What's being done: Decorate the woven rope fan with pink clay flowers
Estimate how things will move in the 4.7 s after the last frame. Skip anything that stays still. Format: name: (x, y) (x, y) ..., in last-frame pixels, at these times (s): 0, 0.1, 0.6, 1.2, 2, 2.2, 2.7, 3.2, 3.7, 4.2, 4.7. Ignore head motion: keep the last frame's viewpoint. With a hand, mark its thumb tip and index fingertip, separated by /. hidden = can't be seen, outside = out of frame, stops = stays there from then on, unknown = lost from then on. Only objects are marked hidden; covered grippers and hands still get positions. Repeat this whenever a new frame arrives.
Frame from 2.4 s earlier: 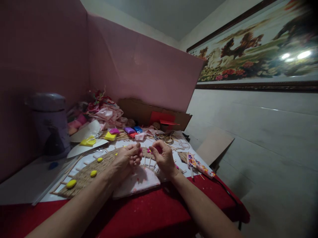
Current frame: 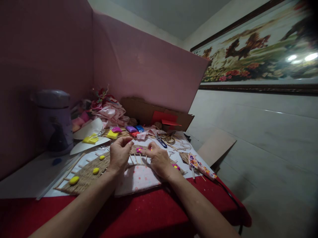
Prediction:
left hand: (136, 141)/(133, 139) (136, 141)/(133, 139) (136, 142)/(134, 140) (142, 143)/(138, 143) (135, 138)/(133, 147) (134, 137)/(133, 147) (135, 138)/(132, 148) (136, 139)/(135, 145) (140, 144)/(137, 145) (145, 148)/(141, 145) (148, 149)/(144, 146)
right hand: (147, 157)/(139, 151) (146, 157)/(139, 151) (148, 157)/(139, 153) (152, 149)/(147, 141) (146, 155)/(142, 154) (144, 156)/(140, 153) (147, 153)/(143, 151) (148, 154)/(142, 151) (145, 150)/(142, 150) (144, 154)/(141, 151) (145, 154)/(143, 152)

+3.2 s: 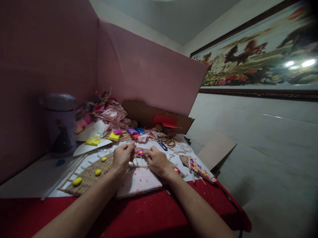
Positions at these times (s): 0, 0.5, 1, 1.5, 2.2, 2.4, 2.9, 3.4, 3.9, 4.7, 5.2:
pink clay lump: hidden hidden hidden hidden (146, 152) (146, 153) (146, 152) (147, 153) (148, 155) (148, 156) (155, 159)
left hand: (138, 141)/(136, 147) (141, 146)/(139, 148) (146, 150)/(142, 147) (150, 152)/(145, 149) (148, 148)/(145, 153) (149, 148)/(146, 156) (147, 147)/(146, 156) (147, 148)/(146, 156) (148, 151)/(148, 156) (148, 153)/(146, 158) (151, 152)/(149, 153)
right hand: (149, 156)/(143, 154) (146, 153)/(143, 152) (145, 156)/(142, 153) (147, 156)/(144, 155) (147, 156)/(145, 155) (146, 156)/(145, 154) (147, 155)/(146, 153) (148, 155)/(146, 154) (148, 155)/(146, 154) (148, 156)/(146, 155) (152, 146)/(151, 150)

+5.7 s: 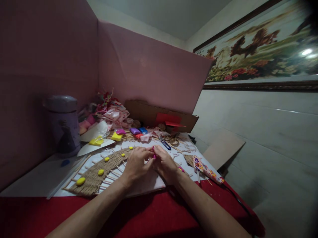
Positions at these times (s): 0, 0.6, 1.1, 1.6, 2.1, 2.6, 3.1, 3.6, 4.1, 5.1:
small pink clay petal: (152, 149) (152, 150) (149, 150) (148, 150) (151, 151) (151, 151) (151, 151) (151, 151) (150, 149) (150, 142)
left hand: (154, 159)/(156, 157) (154, 158)/(154, 157) (147, 150)/(149, 147) (148, 149)/(149, 149) (148, 150)/(151, 149) (150, 151)/(152, 149) (149, 151)/(150, 151) (149, 152)/(150, 151) (149, 151)/(151, 151) (155, 163)/(150, 169)
right hand: (154, 146)/(151, 150) (153, 147)/(151, 150) (151, 149)/(150, 153) (154, 146)/(149, 154) (154, 147)/(151, 155) (154, 148)/(151, 155) (154, 149)/(151, 155) (154, 149)/(152, 156) (152, 151)/(150, 151) (149, 142)/(150, 144)

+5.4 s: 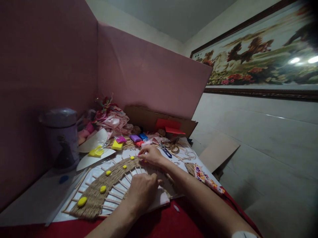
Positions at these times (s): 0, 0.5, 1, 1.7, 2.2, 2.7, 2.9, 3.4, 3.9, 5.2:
pink clay lump: hidden hidden hidden hidden hidden hidden hidden hidden (153, 152) (162, 166)
left hand: (158, 180)/(153, 183) (158, 181)/(153, 183) (158, 182)/(154, 183) (158, 182)/(154, 183) (157, 182)/(154, 183) (158, 182)/(154, 183) (158, 181)/(154, 183) (158, 181)/(155, 183) (148, 172)/(152, 172) (155, 164)/(154, 163)
right hand: (139, 156)/(139, 156) (135, 157)/(136, 155) (136, 157)/(135, 155) (138, 158)/(134, 158) (140, 160)/(134, 158) (139, 161)/(134, 158) (139, 161)/(134, 158) (138, 161)/(132, 159) (150, 156)/(146, 146) (157, 166)/(153, 163)

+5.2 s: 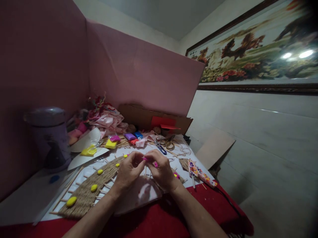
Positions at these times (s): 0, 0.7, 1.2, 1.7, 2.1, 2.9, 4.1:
pink clay lump: (153, 163) (148, 156) (147, 157) (149, 155) (149, 157) hidden hidden
small pink clay petal: hidden hidden hidden (139, 155) (139, 157) (128, 137) (126, 151)
left hand: (146, 160)/(146, 159) (143, 156)/(143, 156) (145, 157)/(144, 159) (141, 156)/(140, 154) (143, 156)/(141, 157) (132, 135)/(127, 143) (128, 152)/(127, 154)
right hand: (148, 162)/(144, 160) (146, 159)/(145, 154) (146, 159)/(144, 155) (149, 155)/(147, 153) (150, 154)/(150, 154) (145, 163)/(142, 166) (142, 170)/(138, 172)

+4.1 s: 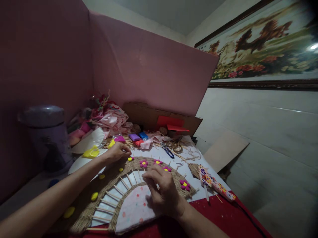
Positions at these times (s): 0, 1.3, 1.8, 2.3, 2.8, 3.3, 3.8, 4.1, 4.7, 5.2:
left hand: (132, 155)/(131, 156) (123, 155)/(129, 151) (125, 154)/(129, 151) unknown

